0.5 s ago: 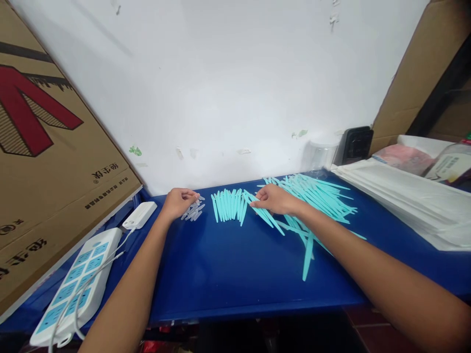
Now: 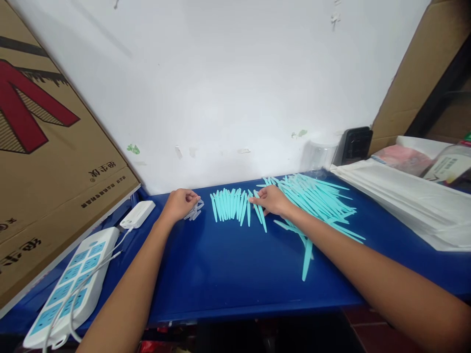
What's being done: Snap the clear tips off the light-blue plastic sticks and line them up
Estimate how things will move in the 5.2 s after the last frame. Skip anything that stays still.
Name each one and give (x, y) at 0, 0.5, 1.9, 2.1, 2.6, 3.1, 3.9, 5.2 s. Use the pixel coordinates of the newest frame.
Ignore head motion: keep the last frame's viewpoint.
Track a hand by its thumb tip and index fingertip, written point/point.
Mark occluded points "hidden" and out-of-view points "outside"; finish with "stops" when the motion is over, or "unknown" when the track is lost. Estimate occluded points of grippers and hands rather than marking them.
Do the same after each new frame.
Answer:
left hand: (201, 198)/(199, 202) (200, 200)/(198, 204) (216, 206)/(216, 200) (217, 206)/(218, 201) (225, 208)/(224, 201) (224, 205)/(222, 200) (229, 207)/(231, 202) (228, 220)/(225, 200)
right hand: (244, 202)/(263, 201) (244, 202)/(256, 200) (248, 194)/(247, 201) (249, 193)/(248, 200) (245, 196)/(243, 203) (246, 196)/(244, 202) (242, 199)/(240, 206) (248, 202)/(246, 204)

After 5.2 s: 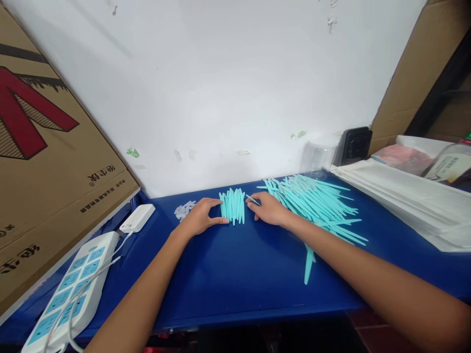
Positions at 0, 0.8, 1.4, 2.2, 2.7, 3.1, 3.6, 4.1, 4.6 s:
light-blue plastic stick: (263, 210) (265, 211) (249, 211) (261, 202) (246, 206) hidden hidden hidden hidden
clear plastic tip: (248, 197) (248, 196) (230, 206) (201, 202) hidden hidden hidden hidden hidden
light-blue plastic stick: hidden hidden hidden hidden hidden hidden (277, 204) (251, 206) (250, 212)
left hand: (229, 222)/(225, 203) (226, 209)/(223, 198) (231, 207)/(230, 210) (202, 202)/(198, 207) (212, 206)/(209, 203) (202, 206)/(204, 206) (204, 204)/(206, 199) (232, 203)/(232, 208) (235, 208)/(234, 213)
right hand: (248, 204)/(246, 206) (249, 199)/(252, 208) (240, 208)/(245, 219) (257, 198)/(256, 205) (262, 195)/(263, 195) (267, 201)/(272, 201) (269, 195)/(275, 200) (246, 211)/(253, 214) (237, 215)/(244, 217)

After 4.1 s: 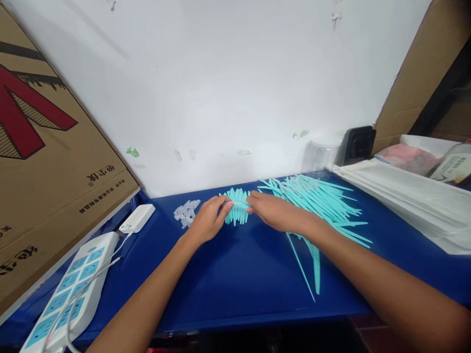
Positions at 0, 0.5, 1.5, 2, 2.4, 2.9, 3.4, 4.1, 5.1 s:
light-blue plastic stick: (252, 207) (252, 212) (269, 200) (257, 204) (249, 206) (249, 207) hidden hidden hidden
clear plastic tip: (230, 202) (231, 209) (207, 191) (213, 199) (213, 202) (197, 203) hidden hidden hidden
pair of light-blue sticks: hidden (328, 302) (328, 302) (328, 302) (328, 302) (328, 302) (328, 302) (335, 284) (252, 203)
left hand: (232, 204)/(233, 209) (235, 208)/(235, 214) (204, 192)/(201, 200) (213, 198)/(208, 205) (212, 202)/(209, 203) (196, 203)/(193, 206) (205, 199)/(201, 203) (209, 201)/(205, 205) (228, 198)/(229, 210)
right hand: (247, 211)/(254, 214) (238, 216)/(245, 217) (260, 192)/(259, 203) (252, 198)/(254, 213) (253, 200)/(252, 203) (261, 194)/(261, 199) (303, 246)/(342, 257) (310, 258)/(318, 260) (245, 206)/(258, 211)

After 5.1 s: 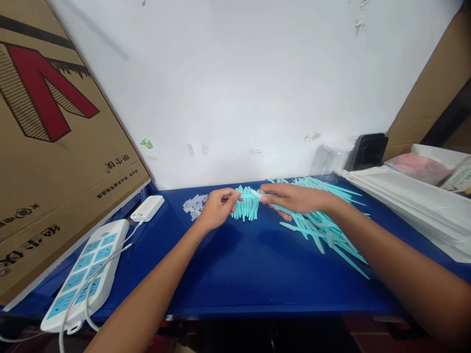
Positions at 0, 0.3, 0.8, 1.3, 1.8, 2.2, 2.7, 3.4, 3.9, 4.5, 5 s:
pair of light-blue sticks: (266, 199) (255, 189) (255, 187) (258, 197) (258, 198) (261, 203) (262, 205) (272, 199) (263, 202) (260, 202) hidden
clear plastic tips: hidden hidden hidden (240, 200) (240, 198) (243, 202) (244, 202) (213, 190) (211, 201) hidden hidden
left hand: (243, 193)/(241, 205) (236, 189)/(235, 199) (240, 192)/(240, 202) (245, 194)/(242, 207) (245, 195)/(241, 208) (248, 201)/(245, 210) (247, 201)/(241, 212) (215, 190)/(208, 196) (213, 197)/(206, 203) (220, 199)/(217, 197) (223, 198)/(221, 197)
right hand: (261, 201)/(272, 207) (281, 175)/(284, 182) (271, 187)/(262, 185) (263, 199)/(259, 200) (260, 202)/(259, 202) (259, 206)/(269, 215) (260, 208)/(268, 220) (271, 194)/(274, 210) (264, 201)/(268, 208) (273, 208)/(281, 209) (287, 223)/(296, 223)

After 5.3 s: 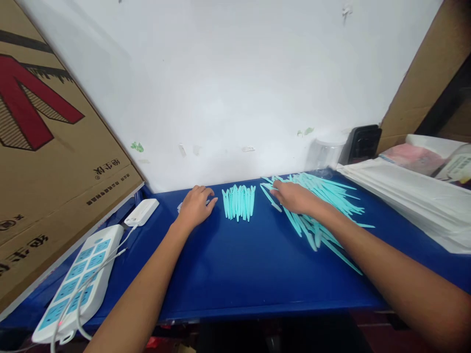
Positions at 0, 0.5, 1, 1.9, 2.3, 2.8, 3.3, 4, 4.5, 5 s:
pair of light-blue sticks: (280, 200) (275, 194) (261, 195) (245, 201) (247, 208) (250, 206) (248, 206) (249, 212) (260, 201) (258, 202)
clear plastic tips: hidden hidden hidden hidden hidden (230, 193) (227, 195) (228, 195) (184, 178) (209, 197)
left hand: (216, 199)/(214, 198) (224, 196)/(224, 192) (237, 200)/(240, 200) (250, 204)/(246, 208) (252, 210)/(249, 218) (236, 192)/(235, 198) (234, 193)/(232, 197) (233, 195)/(230, 195) (189, 174)/(187, 175) (212, 195)/(212, 198)
right hand: (271, 192)/(276, 196) (266, 198)/(279, 204) (253, 187)/(252, 204) (246, 196)/(246, 203) (243, 200)/(244, 204) (242, 203)/(247, 209) (246, 206)/(251, 212) (243, 213)/(255, 219) (255, 199)/(266, 209) (254, 196)/(267, 207)

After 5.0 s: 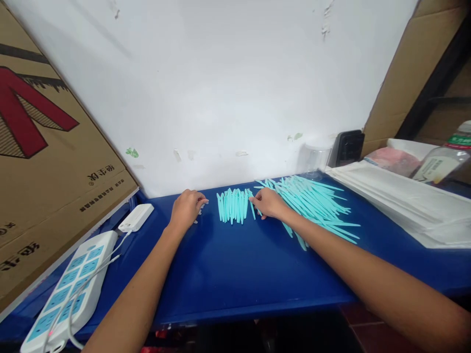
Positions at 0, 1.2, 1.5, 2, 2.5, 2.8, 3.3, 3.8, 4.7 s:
pair of light-blue sticks: hidden (268, 188) (260, 181) (234, 199) (238, 196) (238, 195) (238, 206) (240, 213) (258, 207)
clear plastic tips: hidden hidden hidden hidden (218, 194) (216, 193) (218, 196) (220, 200) (205, 193)
left hand: (206, 199)/(206, 202) (206, 202)/(204, 201) (214, 196)/(214, 198) (229, 197)/(228, 204) (219, 192)/(222, 197) (218, 191)/(220, 197) (221, 193)/(222, 198) (225, 197)/(224, 200) (207, 192)/(206, 195)
right hand: (248, 199)/(260, 209) (269, 188)/(273, 190) (262, 182)/(264, 185) (243, 203)/(244, 207) (245, 192)/(241, 192) (243, 194)/(240, 191) (236, 209)/(238, 211) (238, 220)/(247, 225) (248, 199)/(258, 211)

